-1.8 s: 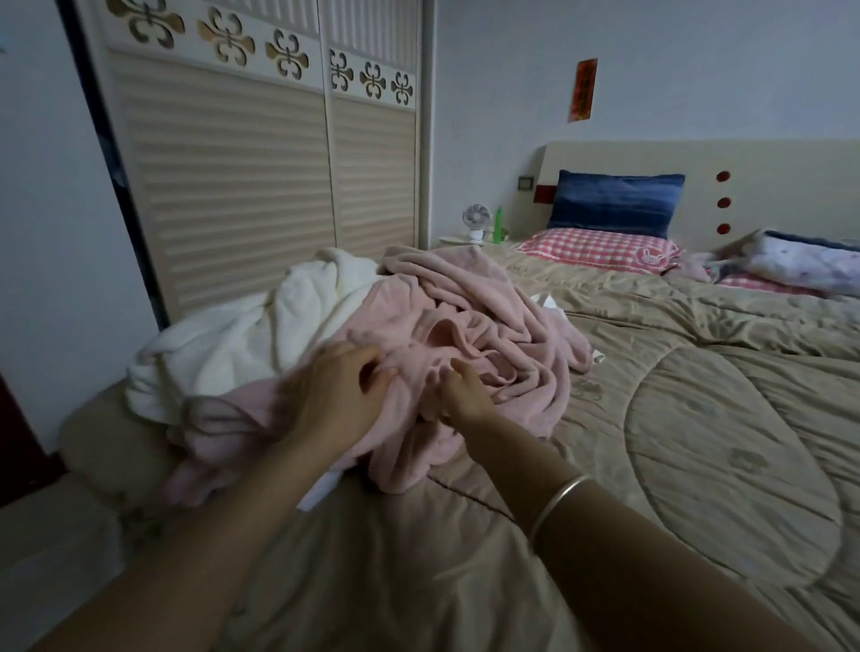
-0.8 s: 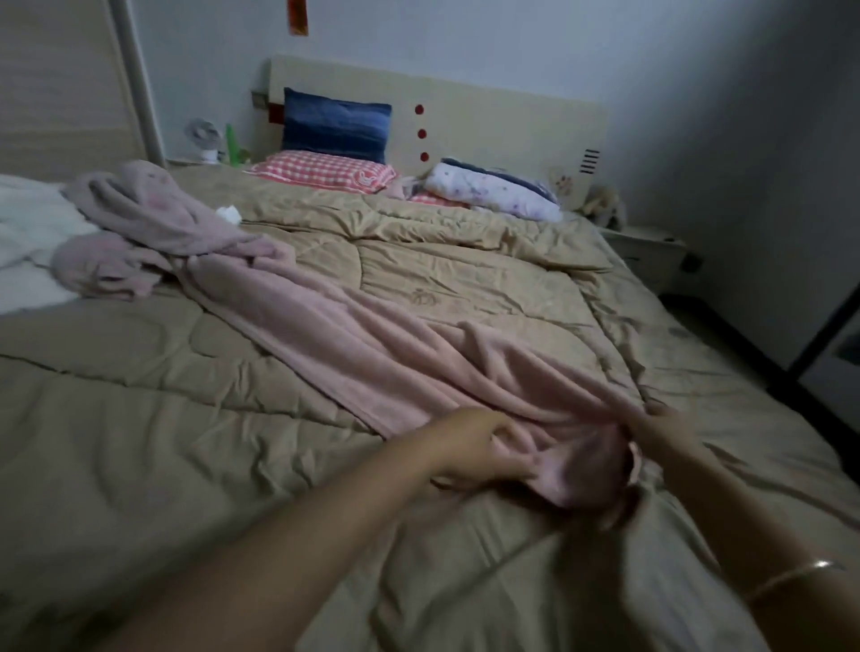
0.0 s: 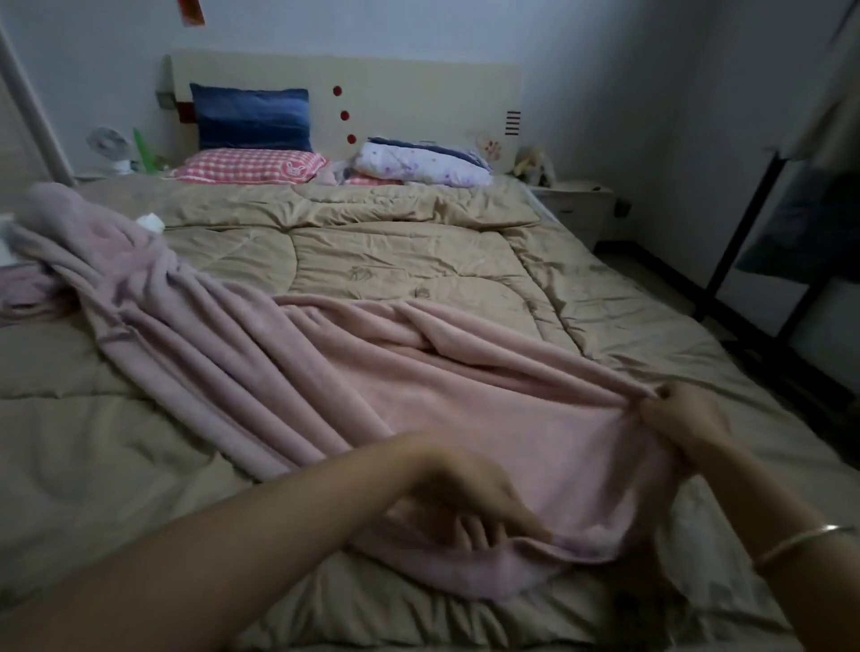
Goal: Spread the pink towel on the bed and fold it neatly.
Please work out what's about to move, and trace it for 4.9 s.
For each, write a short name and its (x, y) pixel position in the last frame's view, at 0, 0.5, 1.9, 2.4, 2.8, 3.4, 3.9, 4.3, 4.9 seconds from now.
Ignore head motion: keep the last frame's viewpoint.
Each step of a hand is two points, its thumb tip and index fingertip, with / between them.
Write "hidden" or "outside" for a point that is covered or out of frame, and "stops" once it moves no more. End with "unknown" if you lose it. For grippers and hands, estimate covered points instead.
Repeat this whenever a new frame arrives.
pink towel: (363, 390) (351, 400) (360, 375) (404, 323) (397, 355) (414, 371) (481, 392) (454, 380) (389, 354)
left hand: (549, 533)/(523, 556) (349, 310)/(358, 289) (343, 292)/(333, 285) (439, 262)/(433, 223) (381, 348)/(380, 337) (425, 528)/(395, 502) (628, 570)/(593, 543) (374, 475)/(396, 456) (169, 519)/(124, 516)
right hand: (639, 402)/(646, 412) (438, 277)/(449, 303) (499, 283)/(498, 285) (504, 259)/(509, 238) (523, 329)/(529, 309) (645, 446)/(656, 460) (857, 472)/outside (605, 441)/(597, 421) (280, 390)/(257, 397)

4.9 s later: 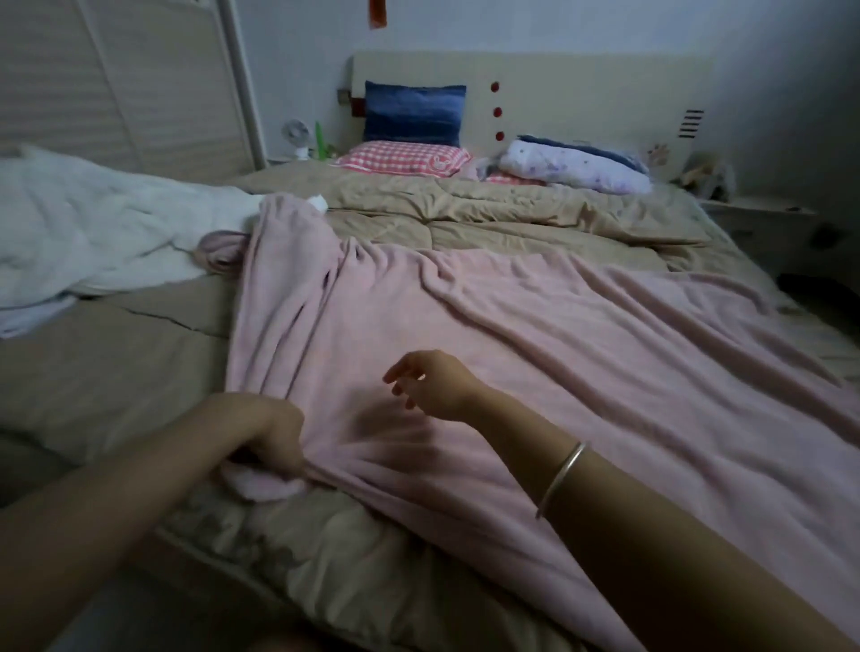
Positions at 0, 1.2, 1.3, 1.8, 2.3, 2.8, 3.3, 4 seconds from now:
pink towel: (511, 363) (460, 367) (475, 355) (475, 355) (528, 364) (570, 372) (618, 403) (620, 421)
left hand: (300, 471)/(268, 456) (209, 381)/(204, 337) (306, 374)/(308, 336) (593, 390)/(593, 375) (644, 358)/(654, 360) (720, 391)/(724, 382) outside outside
right hand: (408, 379)/(387, 380) (338, 433)/(323, 434) (430, 388)/(414, 382) (764, 383)/(760, 406) (814, 371)/(823, 367) outside outside outside

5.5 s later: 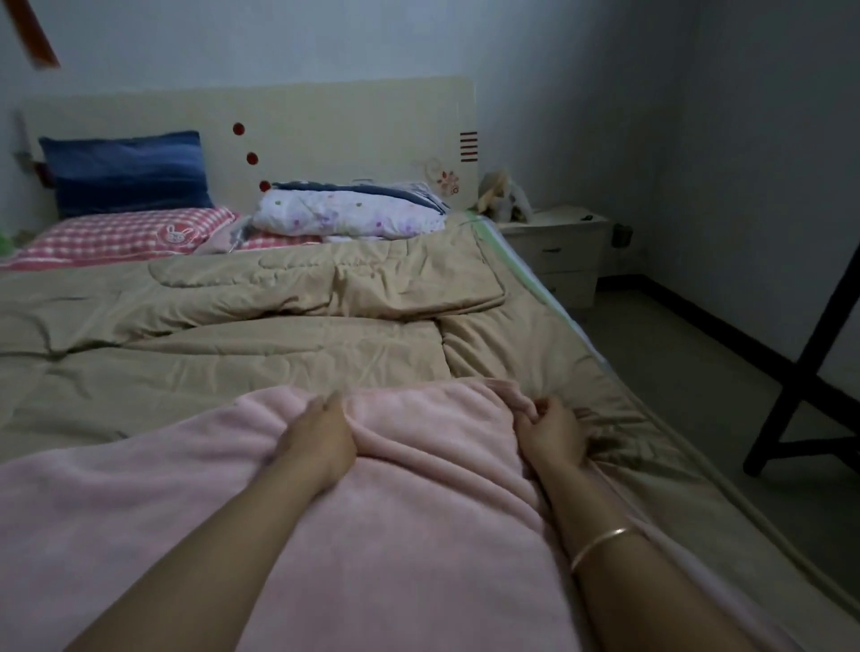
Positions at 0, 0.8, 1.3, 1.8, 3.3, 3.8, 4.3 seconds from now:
pink towel: (370, 524) (410, 487) (277, 547) (277, 547) hidden hidden outside
left hand: (341, 421)/(338, 392) (360, 396)/(347, 366) (128, 500)/(161, 489) unknown
right hand: (527, 410)/(534, 412) (530, 365)/(539, 331) (337, 509)/(343, 455) (197, 617)/(249, 602) unknown

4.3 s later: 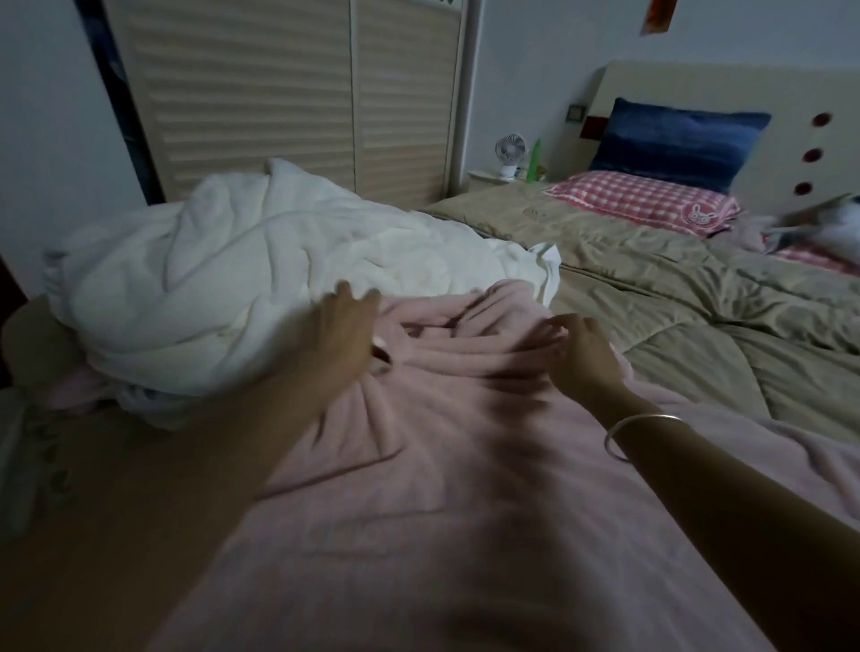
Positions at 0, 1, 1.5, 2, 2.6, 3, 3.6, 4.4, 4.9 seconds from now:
pink towel: (484, 484) hidden hidden (653, 533) (653, 533) (653, 533) (693, 517) (741, 491) (748, 489)

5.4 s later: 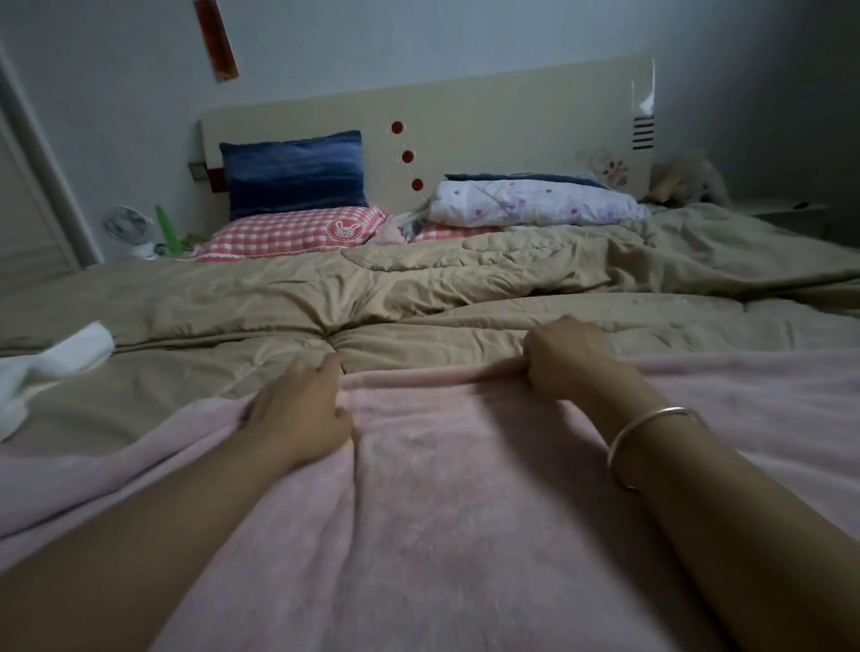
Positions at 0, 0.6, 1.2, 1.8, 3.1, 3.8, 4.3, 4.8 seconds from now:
pink towel: (443, 511) (425, 500) (328, 529) outside outside hidden hidden hidden
left hand: (342, 397)/(345, 361) (302, 328)/(301, 331) (284, 382)/(302, 369) outside outside unknown
right hand: (534, 352)/(531, 347) (544, 350)/(536, 344) (330, 495)/(331, 433) (291, 467)/(342, 439) (12, 399)/(63, 377) unknown

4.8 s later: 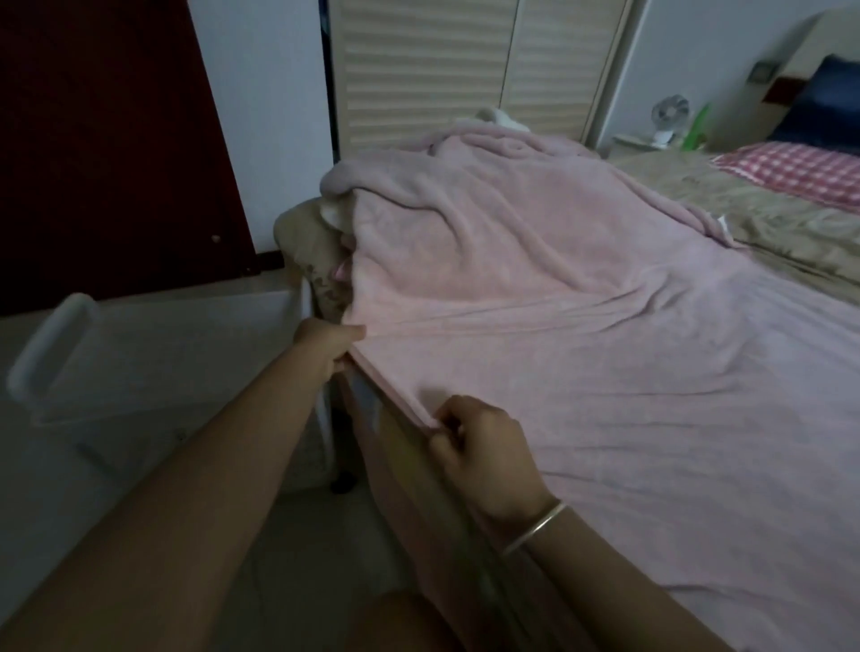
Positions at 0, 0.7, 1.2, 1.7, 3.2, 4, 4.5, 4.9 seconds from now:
pink towel: (618, 376) (590, 347) (626, 355) (672, 364) outside outside hidden hidden
left hand: (370, 332)/(354, 335) (386, 291)/(384, 299) unknown
right hand: (436, 431)/(438, 429) (407, 352)/(414, 331) (497, 172)/(493, 152) (600, 282)/(608, 280) outside unknown

